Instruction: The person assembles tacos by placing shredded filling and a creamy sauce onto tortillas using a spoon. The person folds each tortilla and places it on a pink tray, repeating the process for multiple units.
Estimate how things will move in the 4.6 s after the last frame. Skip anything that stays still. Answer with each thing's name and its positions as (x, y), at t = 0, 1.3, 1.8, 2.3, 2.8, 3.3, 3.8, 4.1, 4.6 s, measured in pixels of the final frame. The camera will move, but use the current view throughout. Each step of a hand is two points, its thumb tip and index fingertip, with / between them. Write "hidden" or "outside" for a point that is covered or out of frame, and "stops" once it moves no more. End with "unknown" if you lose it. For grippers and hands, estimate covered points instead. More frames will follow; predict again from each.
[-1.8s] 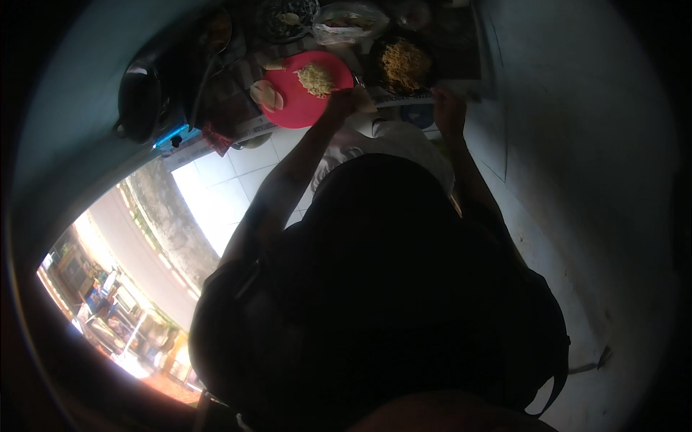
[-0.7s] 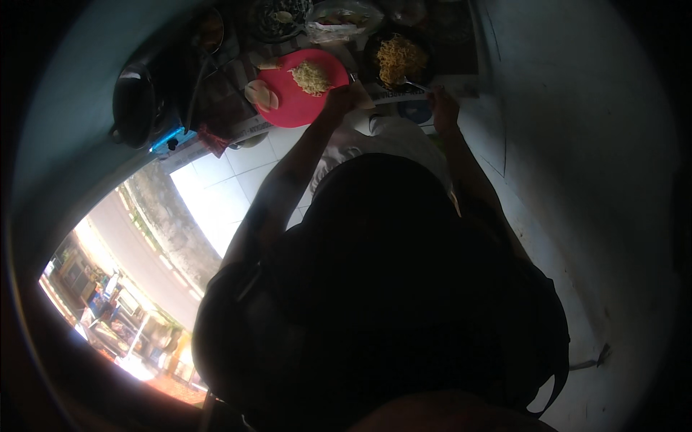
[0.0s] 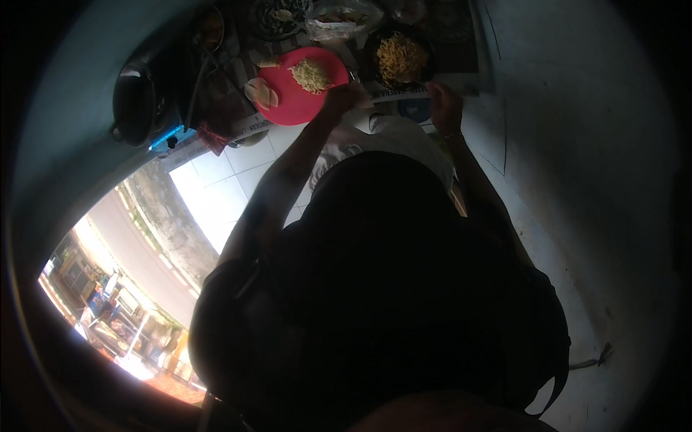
metal spoon: (418, 83) (423, 85) (427, 91) (423, 86) (430, 92) (430, 86) (426, 86) (420, 84) (425, 87)
left hand: (355, 93)/(359, 91) (359, 93)/(363, 89) (365, 100)/(368, 95) (363, 105)/(367, 103) (364, 104)/(367, 99) (366, 91)/(369, 92) (368, 95)/(368, 92) stops
right hand: (428, 88)/(429, 85) (437, 101)/(427, 85) (446, 105)/(431, 88) (441, 100)/(425, 80) (446, 107)/(429, 88) (444, 104)/(432, 85) (440, 101)/(428, 84) (431, 95)/(418, 80) (440, 98)/(427, 83)

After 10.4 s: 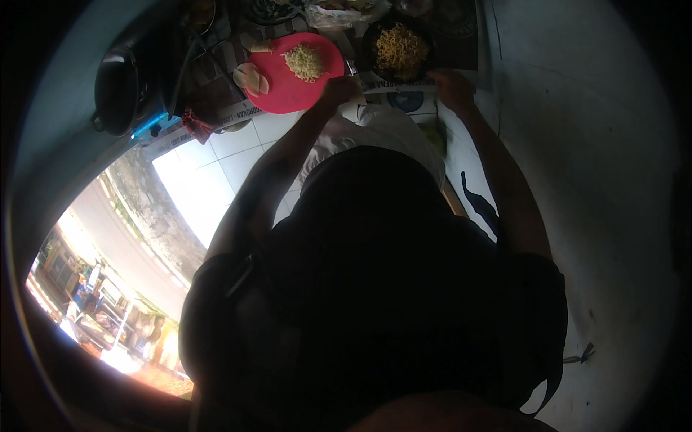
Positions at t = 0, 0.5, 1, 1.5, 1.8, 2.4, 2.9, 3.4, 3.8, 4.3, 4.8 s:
thin pale tortilla: (357, 92) (360, 92) (358, 92) (359, 91) (363, 91) (359, 88) (364, 76) (371, 53) (374, 48) (399, 54) (416, 56)
metal spoon: (423, 73) (424, 73) (427, 71) (428, 74) (439, 67) (416, 75) (433, 80) (449, 65) (453, 65) (462, 64) (462, 64)
left hand: (354, 82)/(358, 84) (359, 85)/(361, 86) (358, 83)/(360, 84) (357, 85)/(359, 84) (363, 84)/(363, 87) (353, 81)/(357, 79) (358, 77)/(360, 74) (366, 55)/(367, 50) (367, 46)/(371, 40) (391, 51)/(395, 41) (401, 41)/(405, 37)
right hand: (439, 81)/(430, 72) (442, 82)/(433, 70) (447, 80)/(437, 67) (449, 80)/(441, 70) (454, 67)/(451, 62) (429, 80)/(426, 75) (445, 85)/(441, 79) (468, 74)/(465, 69) (473, 73)/(470, 68) (486, 71)/(480, 66) (486, 68)/(480, 64)

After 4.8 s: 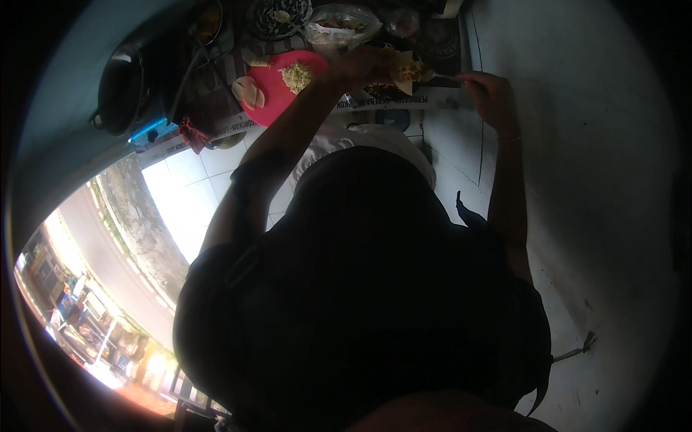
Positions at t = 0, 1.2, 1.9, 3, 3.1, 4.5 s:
metal spoon: (446, 77) (451, 83) (456, 85) (469, 72) (469, 71) (474, 62)
right hand: (467, 79)/(462, 76) (481, 90)/(475, 83) (486, 93)/(481, 86) (505, 81)/(496, 72) (506, 80)/(497, 71) (509, 76)/(500, 64)

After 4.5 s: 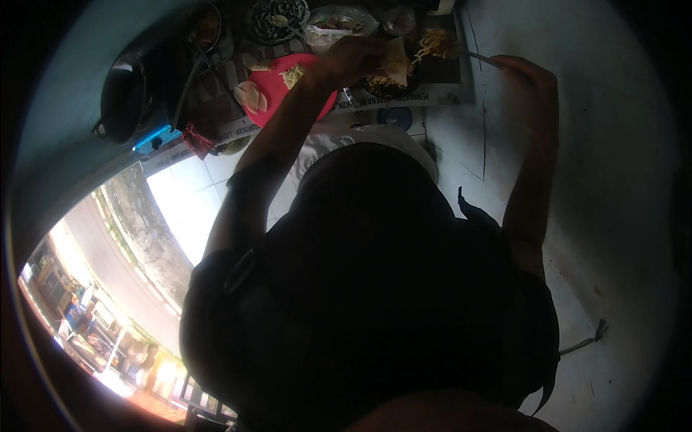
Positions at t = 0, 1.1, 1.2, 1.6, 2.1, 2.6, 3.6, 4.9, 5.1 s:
thin pale tortilla: (395, 62) (346, 70) (333, 71) (279, 97) (264, 121) (265, 134) (265, 127) (249, 141) (247, 142)
left hand: (381, 53)/(388, 48) (332, 74)/(337, 62) (319, 80)/(324, 66) (254, 103)/(266, 85) (245, 132)/(252, 116) (251, 139)/(260, 123) (246, 126)/(265, 108) (240, 154)/(218, 95) (235, 155)/(213, 98)
right hand: (506, 66)/(496, 55) (391, 87)/(399, 68) (368, 97)/(369, 81) (309, 110)/(302, 85) (296, 136)/(282, 117) (309, 150)/(292, 131) (284, 155)/(278, 142) (266, 130)/(281, 95) (267, 130)/(278, 95)

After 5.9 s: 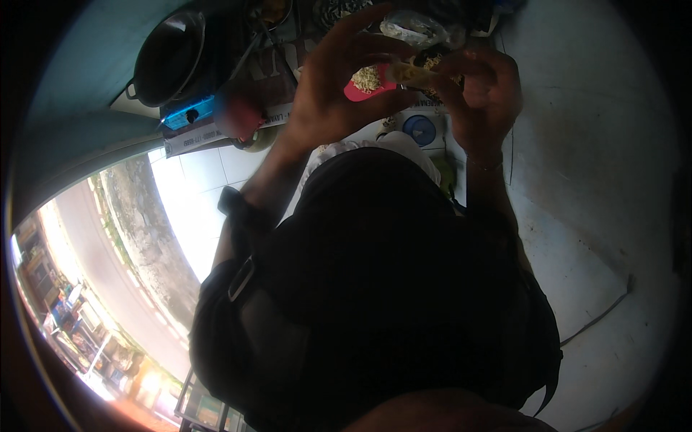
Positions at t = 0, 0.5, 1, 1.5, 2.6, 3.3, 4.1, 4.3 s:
thin pale tortilla: (415, 76) (417, 71) (418, 62) (409, 65) (336, 86) (345, 49) (324, 52) (308, 49)
left hand: (406, 98)/(385, 3) (407, 96)/(398, 32) (408, 84)/(400, 30) (409, 79)/(405, 59) (341, 101)/(342, 77) (348, 68)/(343, 43) (310, 54)/(317, 42) (301, 51)/(304, 43)
right hand: (432, 79)/(463, 50) (435, 72)/(465, 39) (444, 67)/(475, 32) (428, 75)/(454, 26) (355, 86)/(382, 34) (366, 45)/outside (380, 42)/(390, 38) (368, 54)/(384, 43)

